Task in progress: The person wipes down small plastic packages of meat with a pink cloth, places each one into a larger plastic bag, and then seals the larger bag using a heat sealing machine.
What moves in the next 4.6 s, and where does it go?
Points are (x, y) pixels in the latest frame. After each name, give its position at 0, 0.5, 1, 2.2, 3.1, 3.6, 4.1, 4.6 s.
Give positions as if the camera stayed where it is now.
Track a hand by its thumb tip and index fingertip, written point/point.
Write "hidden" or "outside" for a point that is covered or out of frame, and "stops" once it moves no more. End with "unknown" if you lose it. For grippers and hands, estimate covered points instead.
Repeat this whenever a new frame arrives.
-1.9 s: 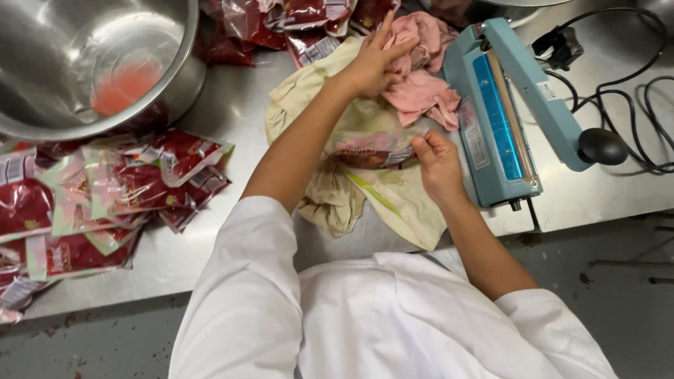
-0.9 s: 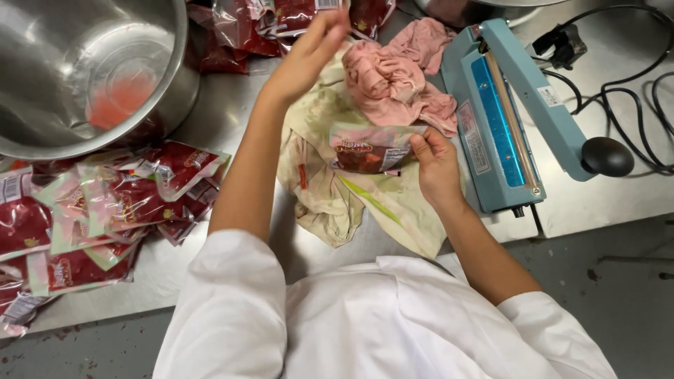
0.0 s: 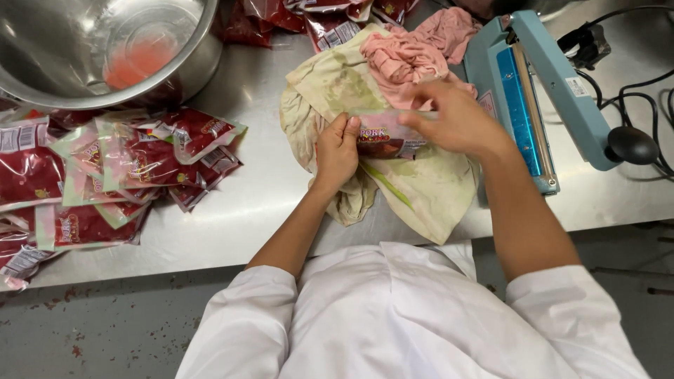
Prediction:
small plastic package of red pork: (390, 136) (430, 149) (510, 124) (491, 106) stops
left hand: (355, 117)/(358, 136) (396, 139)/(424, 135) (494, 116)/(479, 113) (493, 103)/(472, 97) (476, 101)/(470, 101) stops
right hand: (399, 118)/(406, 96) (465, 138)/(466, 141) (561, 124)/(575, 139) (572, 154)/(574, 139) stops

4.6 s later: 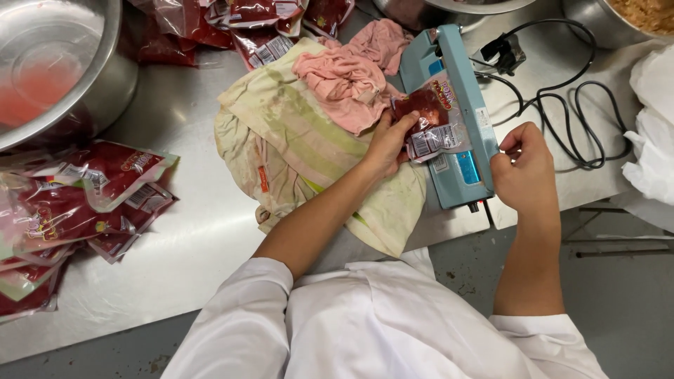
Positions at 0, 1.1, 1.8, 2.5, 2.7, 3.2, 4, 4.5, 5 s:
small plastic package of red pork: (430, 118) (429, 118) (430, 116) (437, 113) (441, 105) (338, 157) (330, 160) (329, 160) (312, 140)
left hand: (417, 112)/(410, 110) (417, 109)/(407, 112) (405, 107)/(402, 105) (432, 105)/(415, 99) (432, 98)/(416, 95) (327, 150)/(313, 130) (330, 163)/(329, 128) (332, 169)/(329, 127) (312, 153)/(318, 129)
right hand: (505, 159)/(508, 152) (508, 155)/(508, 142) (505, 158)/(505, 148) (532, 131)/(529, 119) (534, 106)/(533, 105) (454, 143)/(457, 132) (356, 149)/(356, 159) (346, 147)/(349, 156) (327, 127)/(334, 125)

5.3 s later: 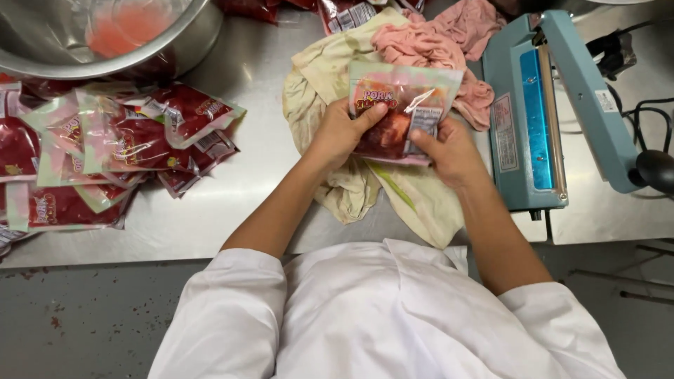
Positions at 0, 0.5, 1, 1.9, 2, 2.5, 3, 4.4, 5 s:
small plastic package of red pork: (400, 113) (403, 126) (404, 135) (404, 149) (404, 152) (400, 156) (407, 155) (344, 152) outside
left hand: (392, 107)/(386, 110) (406, 142)/(393, 129) (403, 151)/(393, 138) (395, 135)/(393, 149) (395, 136)/(394, 150) (389, 142)/(391, 155) (408, 141)/(400, 155) (329, 143)/(375, 137) outside
right hand: (408, 134)/(409, 116) (399, 140)/(405, 125) (405, 140)/(407, 130) (412, 143)/(410, 147) (411, 141)/(410, 148) (410, 144)/(408, 151) (417, 137)/(412, 150) (346, 212)/(334, 187) (420, 174)/(409, 165)

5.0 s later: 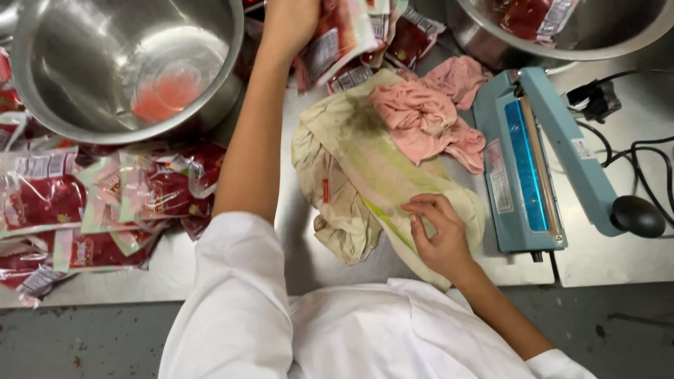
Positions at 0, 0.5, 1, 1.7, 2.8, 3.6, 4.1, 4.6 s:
small plastic package of red pork: (337, 37) outside (339, 49) stops
small plastic package of red pork: (535, 18) (535, 18) (542, 4) hidden (400, 173) (393, 185) stops
right hand: (414, 215)/(404, 207) (409, 222)/(401, 217) (420, 216)/(412, 215) (438, 207)/(430, 204) (414, 176)/(417, 164) (394, 203)/(395, 181) (392, 203)/(394, 181) (385, 204)/(388, 178)

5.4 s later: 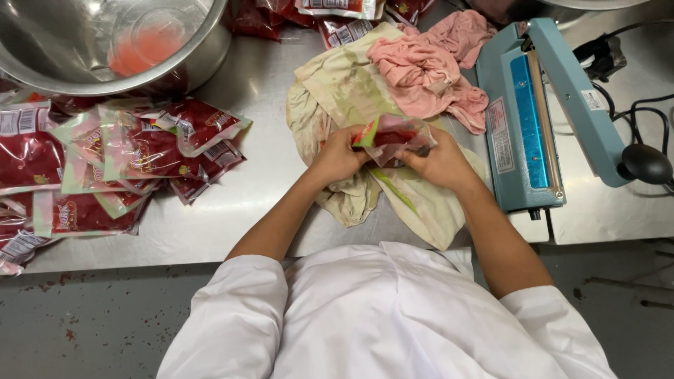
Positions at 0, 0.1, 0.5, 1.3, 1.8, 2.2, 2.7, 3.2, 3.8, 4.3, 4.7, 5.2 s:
small plastic package of red pork: (394, 140) (392, 141) (392, 143) (390, 133) (398, 135) (394, 142) (394, 139) (395, 136) (398, 132) (387, 121) (386, 122) (379, 123)
crumpled pink cloth: (424, 79) (424, 79) (424, 79) (424, 79) (424, 79) (424, 79) (424, 79) (433, 79) (432, 80) (410, 75) (450, 74) (452, 131)
left hand: (381, 156)/(382, 139) (390, 155)/(383, 133) (388, 152)/(384, 141) (357, 121)/(369, 120) (354, 126)/(364, 126) (355, 125)/(361, 141) (348, 47)/(352, 23) (394, 65)/(421, 27) (410, 35)/(404, 49) (344, 103)/(347, 112) (343, 102)/(348, 109) (344, 102)/(351, 106)
right hand: (395, 157)/(400, 139) (395, 155)/(395, 139) (393, 155)/(393, 138) (424, 128)/(422, 128) (432, 130)/(432, 141) (439, 129)/(435, 141) (433, 128)/(434, 148) (435, 125)/(437, 146) (438, 122)/(438, 141) (444, 64)/(438, 60) (478, 48)/(485, 53) (458, 69)/(454, 84)

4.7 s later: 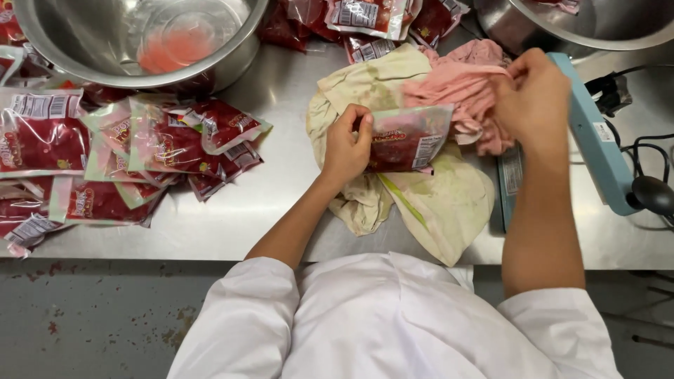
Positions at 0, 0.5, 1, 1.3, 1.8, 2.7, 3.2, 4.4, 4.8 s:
small plastic package of red pork: (408, 139) (401, 140) (398, 156) (404, 160) (410, 158) (410, 137) hidden (402, 147) (402, 146)
crumpled pink cloth: (469, 100) (474, 154) (468, 144) (463, 153) (466, 149) (481, 157) (473, 150) (476, 128) (452, 91)
left hand: (369, 117)/(372, 123) (370, 117)/(375, 121) (369, 127)/(372, 143) (361, 125)/(368, 133) (402, 121)/(399, 112) (378, 116)/(381, 122) (368, 128)/(373, 136) (373, 129)/(377, 134) (371, 127)/(375, 124)
right hand: (499, 79)/(505, 84) (490, 96)/(484, 109) (381, 148)/(378, 130) (411, 137)/(415, 136) (412, 129)/(417, 129) (491, 118)/(505, 112) (384, 154)/(356, 103) (463, 122)/(469, 86) (445, 147)/(436, 115)

